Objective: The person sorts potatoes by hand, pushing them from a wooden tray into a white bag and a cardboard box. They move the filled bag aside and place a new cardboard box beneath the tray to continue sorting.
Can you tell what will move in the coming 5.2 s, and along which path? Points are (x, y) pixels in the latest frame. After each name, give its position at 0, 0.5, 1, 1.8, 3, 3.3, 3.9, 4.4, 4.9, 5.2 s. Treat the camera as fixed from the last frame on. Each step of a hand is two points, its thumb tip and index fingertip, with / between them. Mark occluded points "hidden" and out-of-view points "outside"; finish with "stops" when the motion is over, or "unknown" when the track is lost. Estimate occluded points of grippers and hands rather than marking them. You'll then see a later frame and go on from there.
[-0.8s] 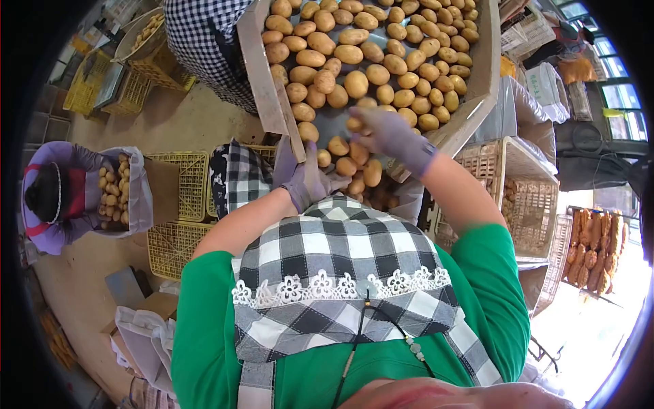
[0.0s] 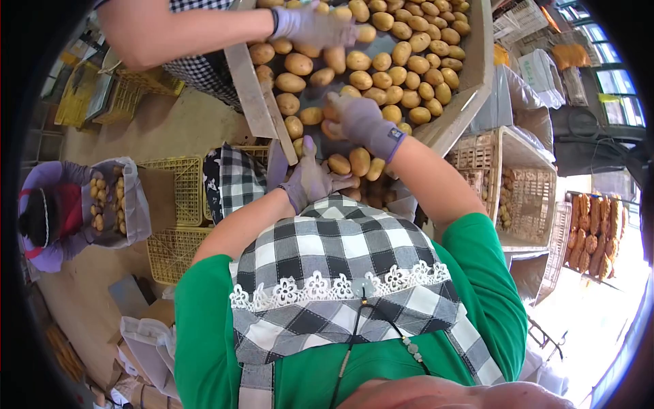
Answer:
pile of yellow potatoes: (363, 92) (353, 103) (353, 103) (353, 103) (364, 94) (359, 95) (352, 91) (371, 102) (347, 82) (355, 111)
yellow potato: hidden (383, 122) (463, 95) (519, 97) hidden hidden hidden hidden hidden hidden
left hand: (301, 134)/(331, 159) (300, 136)/(340, 156) (299, 139)/(335, 158) (318, 151)/(332, 159) (301, 146)/(324, 155) (295, 140)/(330, 155) (301, 151)/(316, 150) (294, 153)/(322, 152) (300, 145)/(330, 156) (299, 142)/(335, 155)
right hand: (330, 124)/(330, 98) (394, 127)/(399, 118) (458, 102)/(464, 89) (501, 89)/(516, 77) (437, 56)/(450, 57) (315, 136)/(318, 105) (288, 130)/(280, 105) (419, 67)/(438, 62) (307, 111)/(303, 86) (415, 59)/(435, 60)

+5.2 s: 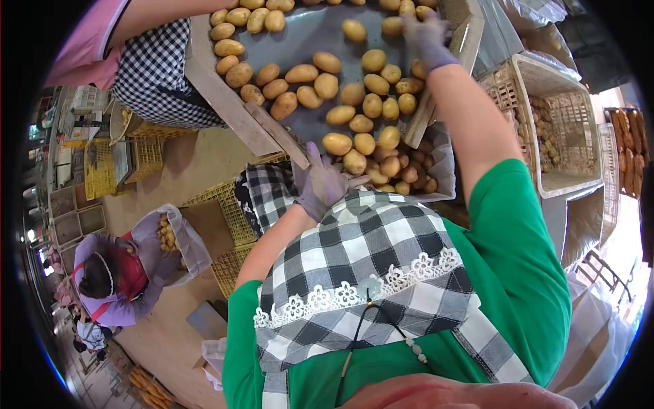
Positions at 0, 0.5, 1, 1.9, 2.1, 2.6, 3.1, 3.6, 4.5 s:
pile of yellow potatoes: (353, 92) (337, 88) (343, 93) (334, 91) (334, 91) (335, 93) (335, 88) (341, 75) (340, 102)
small yellow potato: hidden hidden (381, 94) (364, 101) hidden hidden hidden hidden hidden
left hand: (307, 145)/(349, 143) (310, 141)/(347, 137) (306, 141)/(351, 145) (310, 138)/(355, 145) (312, 136)/(353, 142) (302, 146)/(333, 148) (316, 143)/(339, 144) (301, 144)/(335, 142) (306, 112)/(345, 116)
right hand: (389, 17)/(409, 9) (311, 143)/(292, 121) (385, 101)/(384, 91) (384, 106)/(366, 89) (529, 81)/(530, 63) (335, 85)/(315, 70) (385, 44)/(398, 13) (309, 113)/(300, 90) (395, 187)/(383, 169)

